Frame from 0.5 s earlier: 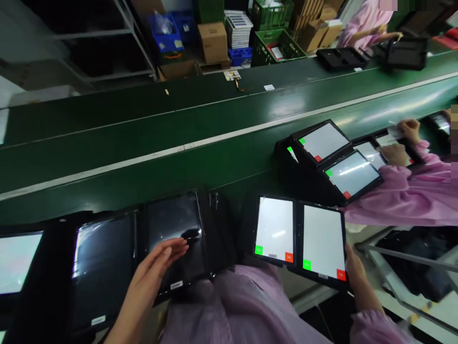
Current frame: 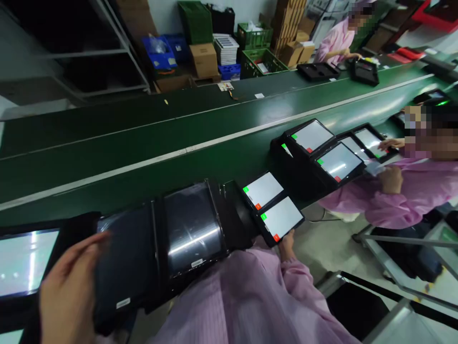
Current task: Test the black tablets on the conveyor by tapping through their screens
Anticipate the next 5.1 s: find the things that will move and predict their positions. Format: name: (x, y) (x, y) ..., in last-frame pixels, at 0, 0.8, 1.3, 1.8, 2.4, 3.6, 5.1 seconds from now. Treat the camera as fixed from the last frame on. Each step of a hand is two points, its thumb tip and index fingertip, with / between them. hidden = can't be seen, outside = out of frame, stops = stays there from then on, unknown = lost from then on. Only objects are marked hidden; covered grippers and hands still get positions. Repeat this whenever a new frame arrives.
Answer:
black tray with two tablets: (287, 211) (265, 193) stops
black tray with two tablets: (157, 244) (169, 233) (167, 225) (174, 231) (181, 239) (174, 238) (174, 236)

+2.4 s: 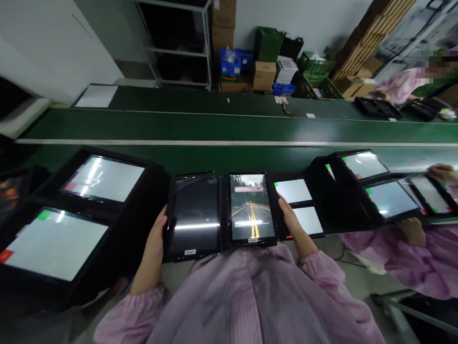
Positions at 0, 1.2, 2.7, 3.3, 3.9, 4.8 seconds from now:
left hand: (166, 210)/(166, 199) (218, 182)/(216, 172) (218, 181)/(216, 170) (164, 216)/(130, 206) (185, 243)/(158, 219) (191, 243)/(160, 218)
right hand: (276, 196)/(271, 189) (271, 223)/(264, 213) (273, 224)/(267, 212) (255, 239)/(248, 239) (271, 213)/(273, 195) (263, 216)/(278, 194)

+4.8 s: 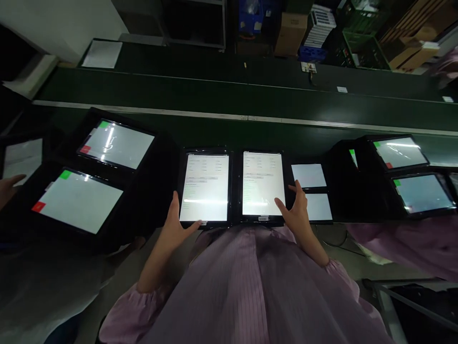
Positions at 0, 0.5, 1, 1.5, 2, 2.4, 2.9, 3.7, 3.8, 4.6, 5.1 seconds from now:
left hand: (202, 216)/(173, 189) (188, 205)/(171, 186) (181, 212)/(173, 188) (193, 202)/(167, 183) (184, 211)/(170, 187) (179, 210)/(171, 189) (181, 210)/(174, 189) (180, 181)/(174, 173) stops
right hand: (275, 198)/(295, 177) (266, 213)/(287, 186) (248, 219)/(243, 213) (260, 213)/(255, 200) (261, 212)/(255, 201) (259, 214)/(249, 210) (255, 213)/(247, 210) (282, 187)/(273, 183) (280, 186)/(271, 182) (281, 180)/(272, 176) (259, 191)/(250, 192)

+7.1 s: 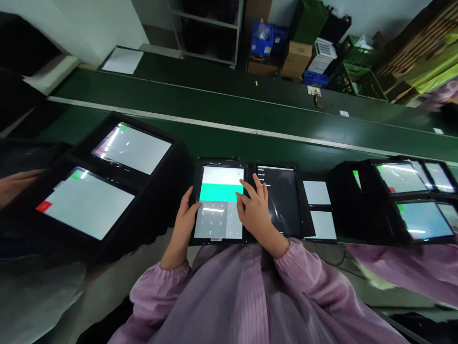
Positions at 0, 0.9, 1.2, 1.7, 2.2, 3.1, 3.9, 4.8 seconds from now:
left hand: (197, 200)/(191, 186) (198, 199)/(191, 186) (198, 198)/(192, 187) (197, 182)/(195, 173) (195, 181)/(192, 172) (193, 193)/(192, 180) (200, 173)/(196, 163) (198, 182)/(195, 171)
right hand: (236, 197)/(230, 200) (237, 196)/(231, 201) (245, 191)/(236, 191) (279, 188)/(270, 184) (288, 199)/(277, 194) (277, 207)/(268, 211) (278, 187)/(275, 179) (283, 194)/(278, 185)

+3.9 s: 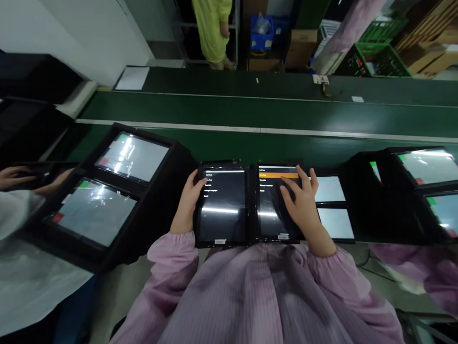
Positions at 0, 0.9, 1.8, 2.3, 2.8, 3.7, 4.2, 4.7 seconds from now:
black tray with two tablets: (252, 204) (252, 204) (268, 220) (303, 210) (332, 202) stops
black tablet: hidden hidden (223, 195) (223, 195) (223, 195) (215, 190) (218, 195) (223, 201)
left hand: (205, 177)/(200, 167) (203, 185)/(200, 175) (215, 208)/(218, 206) (211, 195)/(213, 194) (217, 196)/(216, 194) (237, 166)/(236, 156) (195, 199)/(195, 192) (203, 204)/(199, 192)
right hand: (282, 187)/(278, 179) (288, 193)/(283, 185) (335, 240)/(324, 239) unknown

